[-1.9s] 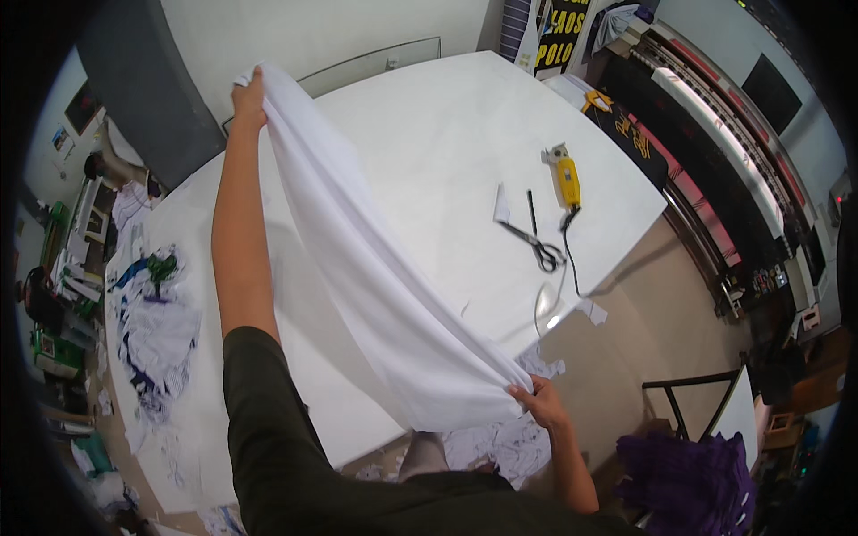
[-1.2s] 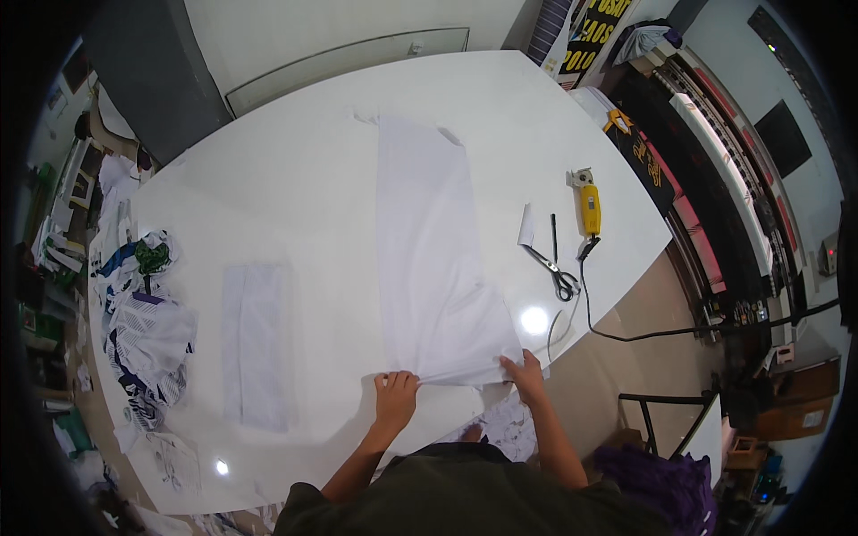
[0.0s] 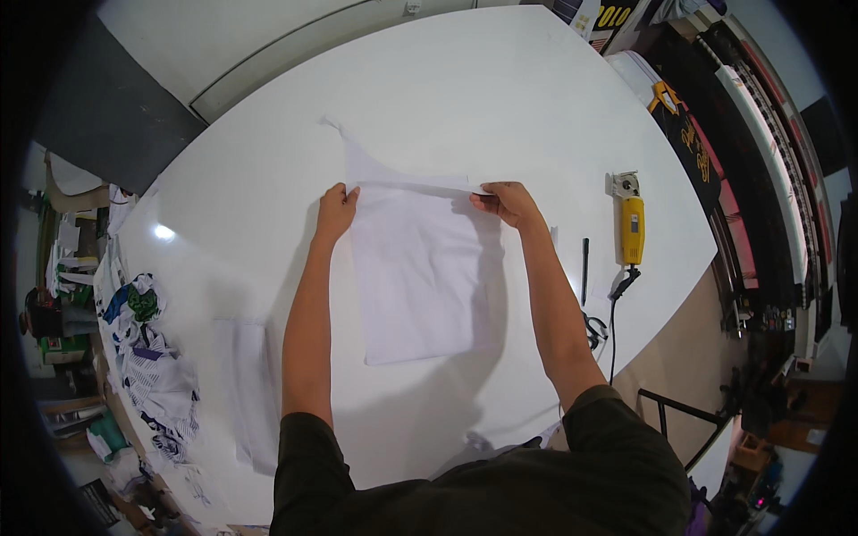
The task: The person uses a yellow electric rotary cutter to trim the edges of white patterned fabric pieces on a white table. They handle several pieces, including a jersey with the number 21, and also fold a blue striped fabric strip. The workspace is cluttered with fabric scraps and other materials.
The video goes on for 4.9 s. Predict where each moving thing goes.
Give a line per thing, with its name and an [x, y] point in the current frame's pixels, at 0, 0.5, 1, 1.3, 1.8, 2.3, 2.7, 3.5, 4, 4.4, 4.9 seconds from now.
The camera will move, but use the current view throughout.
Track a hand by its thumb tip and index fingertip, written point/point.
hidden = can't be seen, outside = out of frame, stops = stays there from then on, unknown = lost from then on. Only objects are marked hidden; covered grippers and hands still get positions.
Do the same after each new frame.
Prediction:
yellow electric rotary cutter: [630, 225] [630, 225] [630, 225] [630, 225] [630, 225] [631, 226] [633, 244] [508, 314] [496, 247] [488, 146] [636, 216]
left hand: [358, 191]/[348, 202] [359, 180]/[349, 190] [358, 178]/[348, 187] [358, 176]/[349, 184] [364, 181]/[352, 175] [431, 303]/[402, 262] [450, 318]/[422, 272] [451, 322]/[422, 273] [452, 324]/[424, 274] [452, 323]/[421, 274] [379, 370]/[378, 345]
right hand: [487, 185]/[482, 190] [488, 167]/[483, 165] [499, 202]/[502, 200] [500, 197]/[503, 197] [526, 190]/[532, 189] [630, 212]/[636, 224] [640, 235]/[623, 236] [509, 343]/[535, 310] [495, 273]/[519, 248] [483, 159]/[505, 151] [629, 209]/[630, 218]

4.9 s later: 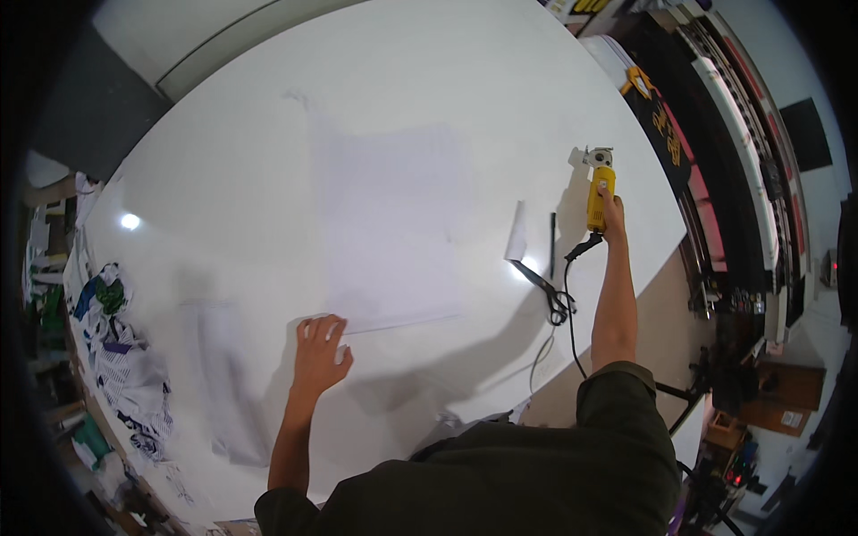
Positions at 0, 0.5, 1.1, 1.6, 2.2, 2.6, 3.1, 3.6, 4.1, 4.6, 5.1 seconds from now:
white fabric piece: [391, 225] [391, 225] [377, 274] [372, 312] [376, 282] [371, 280] [337, 310] stops
yellow electric rotary cutter: [602, 192] [599, 200] [602, 209] [602, 209] [602, 209] [602, 209] [602, 209] [599, 203] [562, 214] [469, 268] [433, 258]
left hand: [344, 349]/[342, 323] [339, 334]/[339, 326] [348, 380]/[353, 372] [335, 376]/[337, 372] [311, 252]/[309, 250] [318, 308]/[317, 295] [332, 346]/[335, 339] [288, 365]/[286, 350] [394, 335]/[332, 321] [398, 336]/[332, 320] [400, 337]/[334, 320]
right hand: [595, 184]/[596, 194] [587, 201]/[606, 198] [451, 354]/[446, 349] [448, 344]/[447, 338] [414, 224]/[415, 220] [431, 271]/[430, 262] [546, 222]/[549, 214] [596, 198]/[597, 212] [561, 228]/[566, 215] [490, 285]/[489, 257] [456, 276]/[454, 248]

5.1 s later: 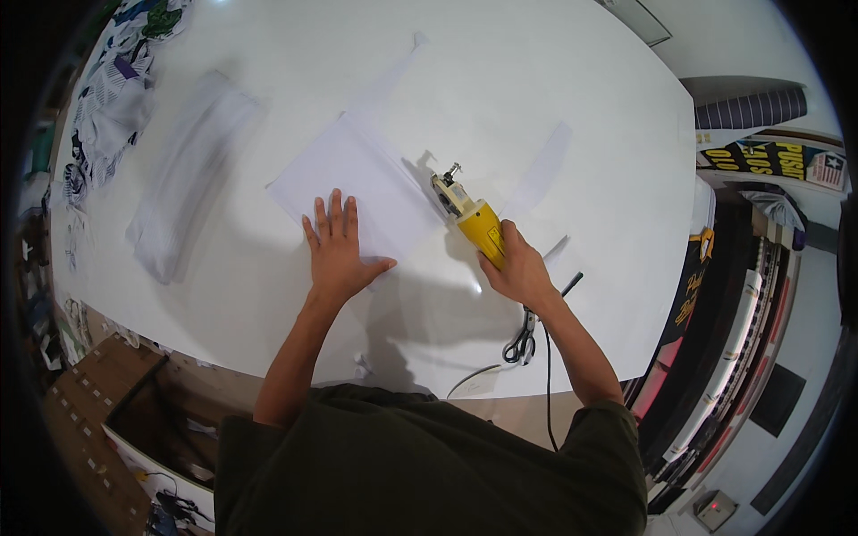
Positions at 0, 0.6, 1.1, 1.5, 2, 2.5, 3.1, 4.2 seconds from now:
white fabric piece: [357, 192] [357, 192] [357, 192] [357, 192] [352, 217] [351, 235] stops
yellow electric rotary cutter: [477, 225] [437, 167] [382, 96] [447, 91] [441, 323] [364, 373] [375, 343] [410, 202]
left hand: [389, 264]/[347, 200] [393, 265]/[350, 201] [393, 266]/[352, 201] [354, 240]/[337, 194] [327, 273]/[313, 232] [292, 274]/[303, 215] stops
right hand: [485, 256]/[502, 233] [445, 199]/[466, 177] [393, 123]/[413, 98] [436, 125]/[474, 111] [421, 354]/[454, 344] [346, 397]/[378, 392] [357, 366]/[384, 365] [389, 238]/[428, 234]

